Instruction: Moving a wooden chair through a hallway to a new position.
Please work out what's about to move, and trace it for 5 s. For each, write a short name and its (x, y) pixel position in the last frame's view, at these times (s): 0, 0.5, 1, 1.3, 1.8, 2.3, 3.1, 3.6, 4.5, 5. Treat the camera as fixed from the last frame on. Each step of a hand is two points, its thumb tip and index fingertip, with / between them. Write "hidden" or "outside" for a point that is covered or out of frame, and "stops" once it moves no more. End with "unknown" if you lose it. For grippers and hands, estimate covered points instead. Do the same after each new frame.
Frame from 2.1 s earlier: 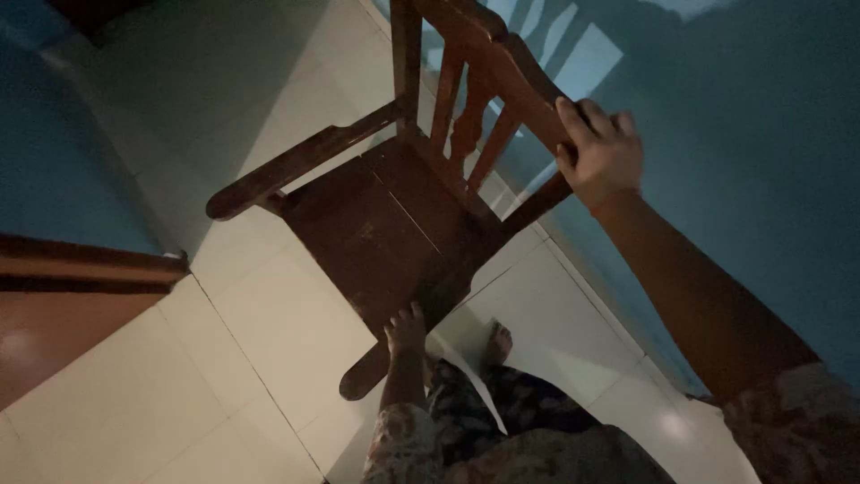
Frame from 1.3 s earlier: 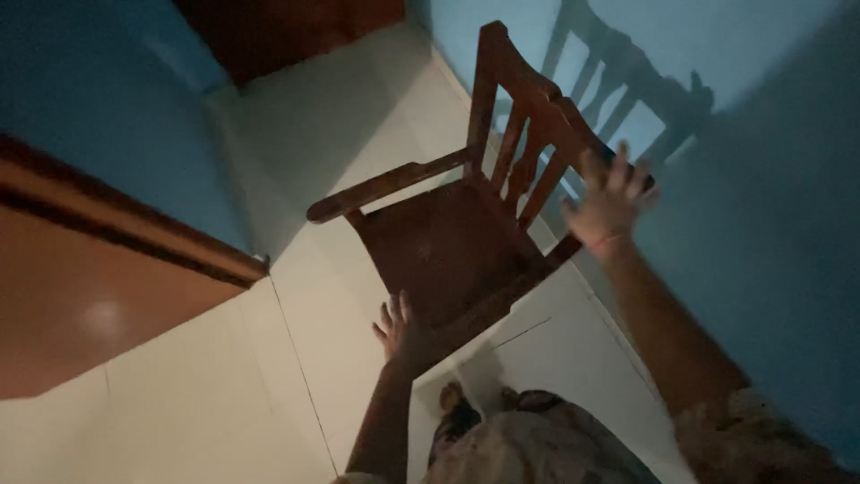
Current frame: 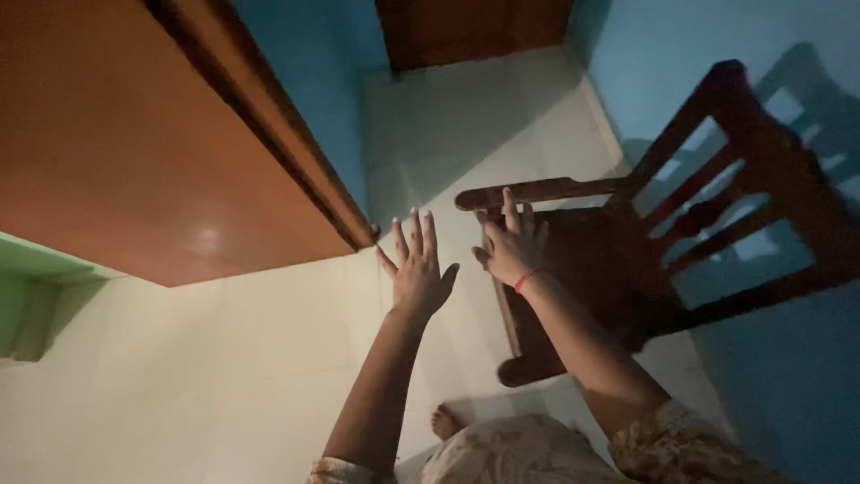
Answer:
dark wooden armchair: (605, 262) (605, 262) (605, 262) (605, 262) (605, 262) (605, 262) (605, 262) (596, 483) outside outside
left hand: (457, 267)/(426, 215) (424, 201)/(402, 146) (421, 135)/(417, 84) (425, 115)/(429, 64) (477, 147)/(508, 108) (535, 230)/(592, 204) (688, 357)/(768, 368) (739, 398)/(784, 416) (750, 404)/(784, 416) (743, 406)/(775, 413)
right hand: (474, 253)/(477, 214) (441, 195)/(454, 162) (448, 147)/(464, 118) (448, 129)/(473, 111) (505, 173)/(541, 172) (532, 277)/(571, 297) (512, 368)/(536, 405) (495, 381)/(512, 422) (486, 418)/(505, 449) (489, 449)/(512, 476)

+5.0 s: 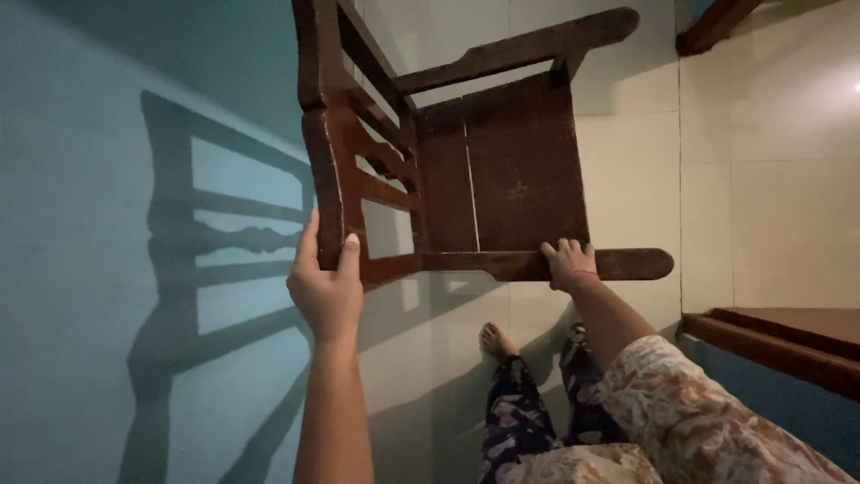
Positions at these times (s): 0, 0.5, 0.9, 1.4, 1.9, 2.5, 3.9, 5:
dark wooden armchair: (470, 172) (460, 184) (465, 217) (438, 271) (438, 271) (438, 271) (438, 271) (367, 249)
left hand: (351, 239)/(320, 210) (335, 258)/(299, 231) (332, 264)/(295, 233) (456, 316)/(417, 277) (631, 311)/(593, 258) (619, 192)/(564, 160) (551, 160)/(520, 203) (555, 164)/(543, 198)
right hand: (556, 284)/(545, 248) (542, 282)/(531, 239) (552, 293)/(551, 239) (632, 333)/(649, 284) (712, 338)/(729, 291) (722, 220)/(712, 170) (541, 108)/(513, 148) (444, 157)/(442, 167)

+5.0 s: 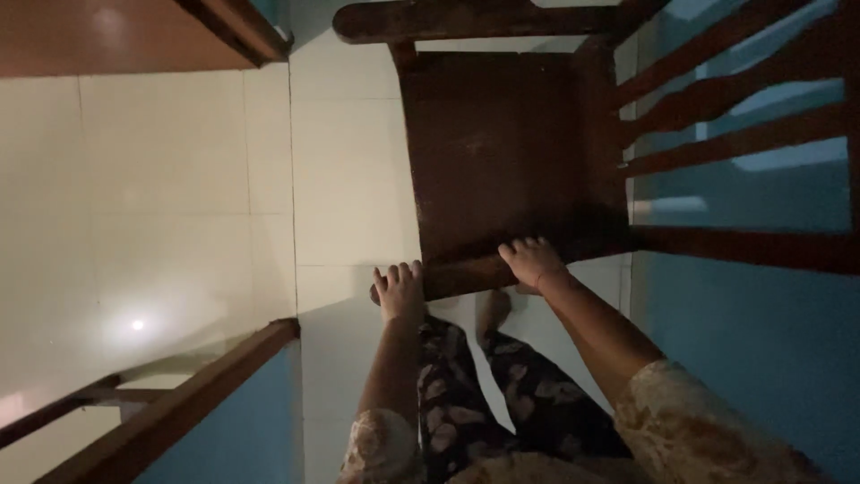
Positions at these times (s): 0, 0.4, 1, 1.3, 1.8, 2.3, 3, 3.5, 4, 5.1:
dark wooden armchair: (544, 151) (542, 156) (540, 157) (540, 152) outside stops
left hand: (416, 293)/(412, 261) (415, 284)/(416, 264) (407, 278)/(407, 261) (400, 278)/(401, 254) (421, 235)/(398, 193) (410, 229)/(368, 156) (281, 107)/(204, 42) (144, 14)/outside outside outside
right hand: (513, 259)/(509, 251) (516, 261)/(514, 255) (509, 287)/(505, 254) (502, 292)/(498, 251) (463, 259)/(456, 199) (433, 208)/(428, 152) (278, 70)/(265, 6) (185, 3)/outside outside outside

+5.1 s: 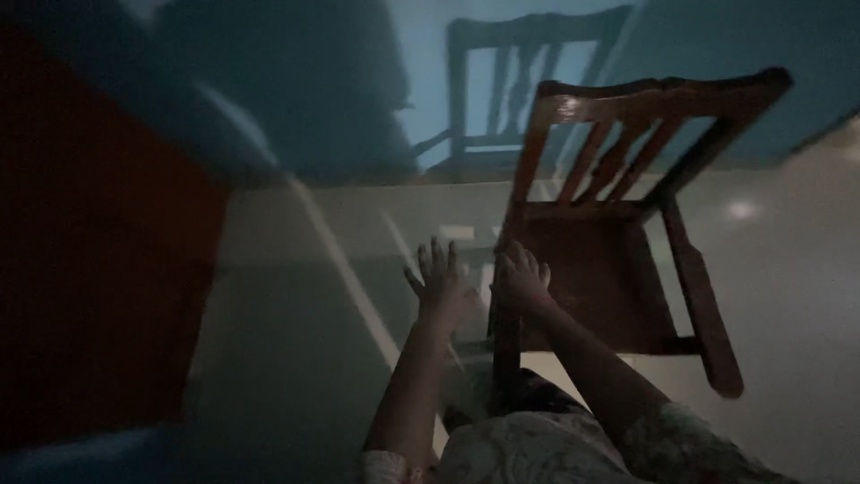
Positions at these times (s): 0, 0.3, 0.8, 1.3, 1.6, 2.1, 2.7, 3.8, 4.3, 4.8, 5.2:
dark wooden armchair: (598, 255) (598, 255) (598, 255) (598, 255) (803, 301) (802, 326) (799, 318) (796, 305) outside (828, 324) (796, 367)
left hand: (476, 293)/(448, 243) (561, 269)/(556, 214) (707, 257)/(736, 205) (792, 212)/(831, 160) (790, 190)/(782, 166) (805, 202)/(797, 192) (784, 200)/(774, 194) (800, 203)/(792, 182) (826, 210)/(822, 200) (818, 244)/(810, 237) (841, 271)/(830, 262)
right hand: (490, 286)/(500, 251) (568, 278)/(587, 252) (689, 309)/(707, 289) (747, 375)/(740, 384) (744, 427)/(730, 432) (699, 478)/(684, 465) (705, 466)/(695, 463) (727, 451)/(708, 451) (785, 342)/(765, 347) (828, 266)/(830, 280) (813, 274)/outside

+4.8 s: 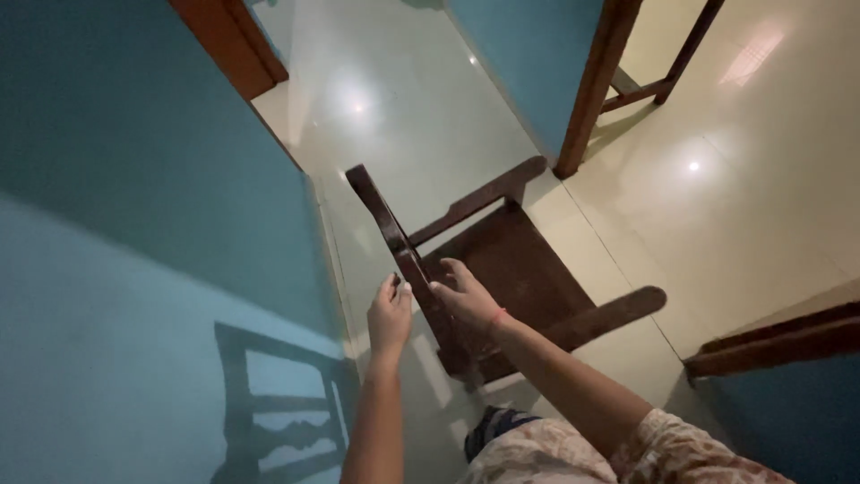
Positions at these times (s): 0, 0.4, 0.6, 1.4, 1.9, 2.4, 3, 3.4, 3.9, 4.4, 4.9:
dark wooden armchair: (490, 282) (543, 327) (556, 341) (491, 307) (478, 303) (480, 304) (490, 303) (480, 311) (469, 316) (469, 309) (474, 304)
left hand: (406, 285)/(394, 275) (429, 249)/(416, 242) (436, 243)/(432, 238) (464, 198)/(456, 212) (464, 193)/(460, 204) (481, 183)/(476, 196) (476, 239)/(477, 231) (420, 380)/(422, 356) (419, 417)/(415, 391) (428, 413)/(421, 388) (430, 416)/(425, 391)
right hand: (432, 286)/(441, 262) (444, 306)/(465, 258) (457, 312)/(470, 269) (435, 219)/(460, 224) (434, 212)/(460, 219) (452, 204)/(479, 211) (434, 254)/(462, 271) (422, 403)/(425, 425) (428, 434)/(419, 415) (431, 434)/(426, 412) (434, 438)/(428, 414)

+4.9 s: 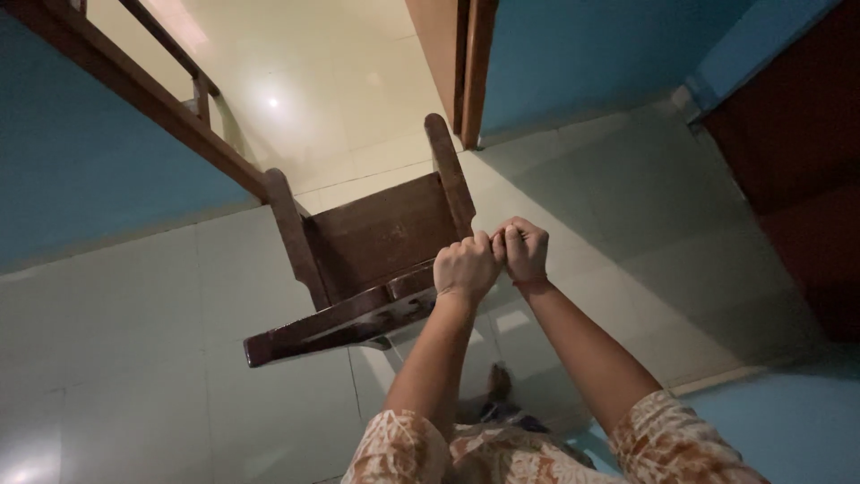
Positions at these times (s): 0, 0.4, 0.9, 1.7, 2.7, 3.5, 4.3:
dark wooden armchair: (382, 251) (379, 248) (375, 239) (383, 236) (378, 239) (386, 235) (405, 259)
left hand: (497, 237)/(481, 253) (502, 236)/(485, 250) (365, 277)/(362, 280) (314, 289)/(316, 306) (300, 283)/(303, 297) (292, 277)/(295, 289) (488, 290)/(476, 282)
right hand: (512, 223)/(497, 240) (516, 224)/(501, 235) (383, 299)/(382, 276) (334, 328)/(363, 296) (314, 326)/(353, 296) (317, 317)/(330, 276) (511, 248)/(517, 251)

